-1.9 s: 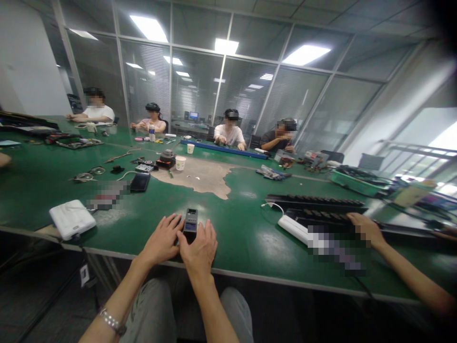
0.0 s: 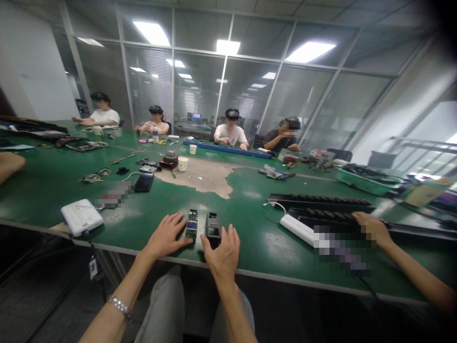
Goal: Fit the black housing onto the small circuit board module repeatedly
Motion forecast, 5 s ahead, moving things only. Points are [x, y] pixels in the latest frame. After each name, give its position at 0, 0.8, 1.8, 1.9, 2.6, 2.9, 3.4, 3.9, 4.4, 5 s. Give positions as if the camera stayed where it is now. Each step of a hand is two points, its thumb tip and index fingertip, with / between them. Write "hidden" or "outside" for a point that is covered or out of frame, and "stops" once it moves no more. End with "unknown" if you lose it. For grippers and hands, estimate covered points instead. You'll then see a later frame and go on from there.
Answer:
black plastic housing: [214, 228] [197, 213] [192, 220] [192, 221] [192, 220] [196, 205] [217, 212] [211, 225] [211, 226] [198, 211]
left hand: [191, 242]/[189, 220] [190, 243]/[190, 221] [180, 240]/[188, 219] [180, 241]/[188, 219] [180, 238]/[188, 219] [188, 240]/[190, 220] [191, 241]/[190, 220] [191, 241]/[190, 221] [191, 241]/[190, 221] [188, 237]/[190, 221]
right hand: [205, 236]/[223, 228] [192, 219]/[201, 216] [185, 226]/[199, 218] [184, 227]/[201, 217] [185, 227]/[198, 220] [189, 212]/[203, 206] [210, 219]/[222, 213] [205, 233]/[218, 228] [204, 234]/[217, 230] [193, 217]/[202, 216]

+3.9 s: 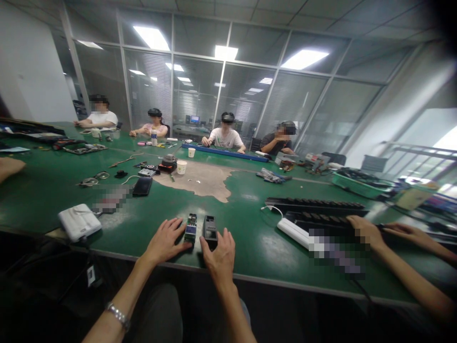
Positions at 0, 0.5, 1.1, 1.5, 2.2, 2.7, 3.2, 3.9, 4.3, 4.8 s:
black plastic housing: [210, 230] [210, 230] [197, 215] [194, 218] [191, 226] [200, 209] [213, 222] [211, 230] [211, 231] [198, 218]
left hand: [190, 245]/[190, 225] [190, 246]/[189, 225] [188, 242]/[189, 225] [187, 248]/[189, 227] [180, 245]/[185, 222] [189, 248]/[187, 221] stops
right hand: [204, 237]/[217, 232] [204, 238]/[216, 234] [192, 221]/[202, 221] [187, 223]/[199, 223] [184, 234]/[199, 227] [192, 218]/[204, 211] [207, 230]/[217, 225] [203, 241]/[224, 230] [205, 240]/[218, 232] [192, 226]/[203, 219]

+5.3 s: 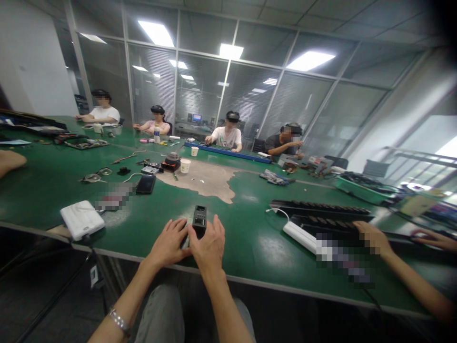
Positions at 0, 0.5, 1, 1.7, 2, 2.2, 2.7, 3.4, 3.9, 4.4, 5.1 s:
black plastic housing: [200, 220] [198, 227] [197, 227] [221, 222] [222, 232] [220, 233] [221, 233] [204, 218] [199, 222] [197, 227] [203, 210]
right hand: [193, 226]/[204, 222] [189, 235]/[210, 225] [190, 234]/[204, 227] [215, 231]/[225, 223] [216, 240]/[228, 233] [214, 242]/[228, 234] [214, 243]/[228, 235] [199, 227]/[208, 220] [191, 230]/[203, 225] [188, 238]/[207, 227] [197, 221]/[209, 213]

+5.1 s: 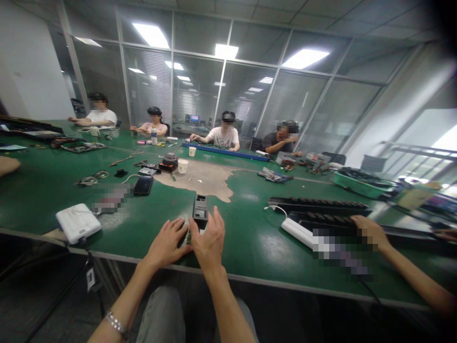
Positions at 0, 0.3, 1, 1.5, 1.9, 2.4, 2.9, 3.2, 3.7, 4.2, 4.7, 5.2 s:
black plastic housing: [200, 210] [215, 214] [216, 231] [217, 231] [208, 219] [197, 221] [194, 227] [195, 227] [198, 215] [216, 224] [215, 229] [216, 230]
left hand: [192, 246]/[192, 224] [194, 248]/[192, 224] [194, 247]/[193, 226] [193, 246]/[193, 227] [190, 242]/[193, 228] [189, 249]/[191, 227] [180, 247]/[189, 224] [182, 245]/[190, 226] [191, 246]/[191, 226] [193, 245]/[192, 225] unknown
right hand: [193, 220]/[205, 212] [209, 224]/[220, 217] [210, 242]/[227, 234] [211, 240]/[223, 235] [202, 228]/[211, 222] [190, 226]/[201, 224] [187, 238]/[208, 226] [188, 236]/[201, 228] [192, 223]/[204, 217] [211, 232]/[222, 226] [210, 240]/[224, 234] [208, 239]/[226, 232]

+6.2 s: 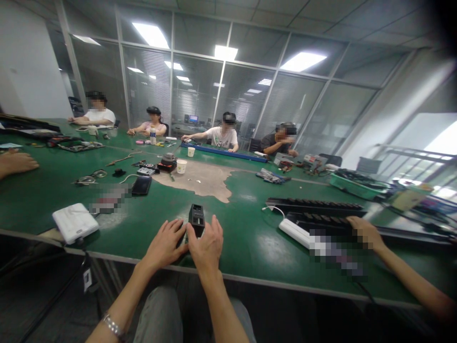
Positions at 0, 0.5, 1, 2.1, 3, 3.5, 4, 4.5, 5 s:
black plastic housing: [197, 218] [193, 225] [192, 226] [213, 228] [213, 231] [211, 220] [197, 216] [194, 224] [193, 227]
left hand: [189, 245]/[190, 226] [182, 244]/[188, 226] [181, 246]/[186, 225] [192, 245]/[191, 226] [192, 245]/[190, 225] [191, 245]/[191, 225] [190, 244]/[190, 225] [183, 244]/[189, 228] [179, 247]/[186, 225]
right hand: [192, 225]/[202, 223] [186, 234]/[201, 228] [186, 234]/[199, 228] [208, 236]/[219, 231] [206, 241]/[224, 233] [206, 229]/[216, 225] [192, 224]/[202, 221] [188, 230]/[199, 227] [186, 236]/[204, 226]

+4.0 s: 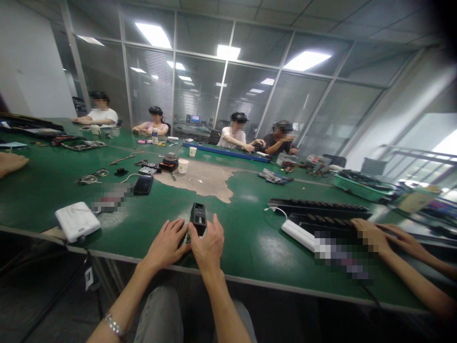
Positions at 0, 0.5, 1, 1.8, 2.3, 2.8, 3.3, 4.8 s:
black plastic housing: [199, 216] [195, 224] [194, 227] [194, 222] [214, 213] [214, 227] [215, 230] [197, 217]
left hand: [191, 244]/[191, 225] [184, 244]/[190, 227] [180, 247]/[188, 225] [185, 246]/[189, 226] [194, 250]/[190, 224] [195, 250]/[190, 224] [194, 249]/[190, 224] [190, 248]/[190, 226]
right hand: [194, 224]/[203, 221] [189, 230]/[200, 228] [187, 236]/[206, 227] [188, 231]/[199, 224] [207, 224]/[219, 216] [210, 235]/[221, 229] [209, 239]/[223, 232] [192, 225]/[201, 220]

